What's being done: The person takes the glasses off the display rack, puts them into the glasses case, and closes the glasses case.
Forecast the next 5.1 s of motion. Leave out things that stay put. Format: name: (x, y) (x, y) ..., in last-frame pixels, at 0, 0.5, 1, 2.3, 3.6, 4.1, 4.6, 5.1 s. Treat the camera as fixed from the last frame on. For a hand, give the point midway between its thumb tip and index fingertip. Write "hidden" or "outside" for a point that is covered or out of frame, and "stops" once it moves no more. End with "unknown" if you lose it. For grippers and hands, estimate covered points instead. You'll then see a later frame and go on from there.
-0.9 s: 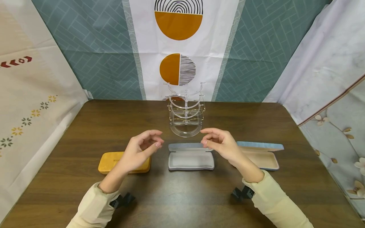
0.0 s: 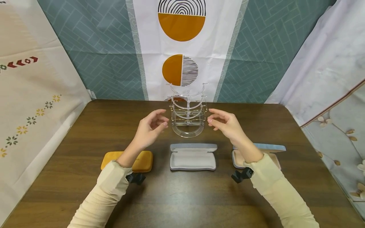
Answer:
gold wire-frame glasses: (188, 108) (188, 108) (188, 108) (188, 108) (188, 111) (188, 115) (189, 118) (189, 121)
left hand: (165, 117) (167, 108) (167, 103) (170, 106) (169, 108) (169, 109) (169, 112) (169, 116)
right hand: (208, 115) (206, 108) (206, 104) (203, 105) (205, 107) (206, 108) (207, 111) (209, 115)

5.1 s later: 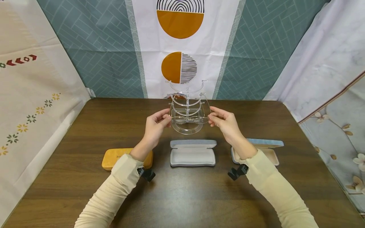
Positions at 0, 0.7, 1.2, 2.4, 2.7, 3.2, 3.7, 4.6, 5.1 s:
gold wire-frame glasses: (189, 118) (189, 122) (190, 128) (193, 140) (193, 144) (192, 149) stops
left hand: (169, 113) (167, 118) (167, 123) (168, 136) (168, 139) (169, 144) (168, 149) (170, 151) (171, 151)
right hand: (208, 111) (209, 115) (211, 120) (214, 132) (214, 135) (215, 141) stops

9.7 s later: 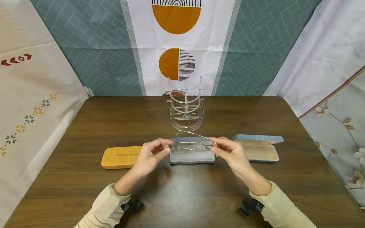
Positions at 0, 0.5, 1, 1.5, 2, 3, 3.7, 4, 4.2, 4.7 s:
left hand: (170, 148) (169, 148) (169, 147) (170, 148) (169, 150) (170, 150) (171, 152) (173, 151) (176, 154) (176, 156)
right hand: (208, 144) (208, 145) (208, 147) (209, 148) (210, 148) (209, 150) (206, 153) stops

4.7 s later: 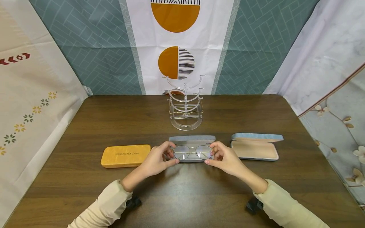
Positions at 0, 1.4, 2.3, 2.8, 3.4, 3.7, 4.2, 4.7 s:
left hand: (175, 155) (177, 153) (176, 153) (174, 152) (167, 152) (165, 147) (164, 135) (168, 133)
right hand: (205, 155) (205, 154) (205, 153) (206, 152) (213, 153) (214, 149) (215, 139) (211, 134)

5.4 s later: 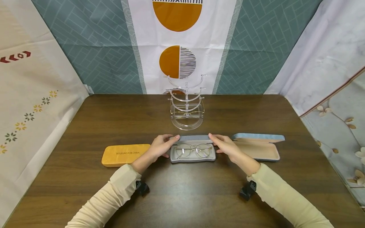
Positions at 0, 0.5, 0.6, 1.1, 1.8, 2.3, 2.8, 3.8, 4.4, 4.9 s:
left hand: (176, 136) (177, 140) (177, 140) (176, 141) (176, 143) (176, 144) (176, 145) (175, 146) (176, 149) (175, 149)
right hand: (208, 136) (206, 138) (206, 139) (207, 140) (207, 142) (207, 143) (207, 144) (208, 145) stops

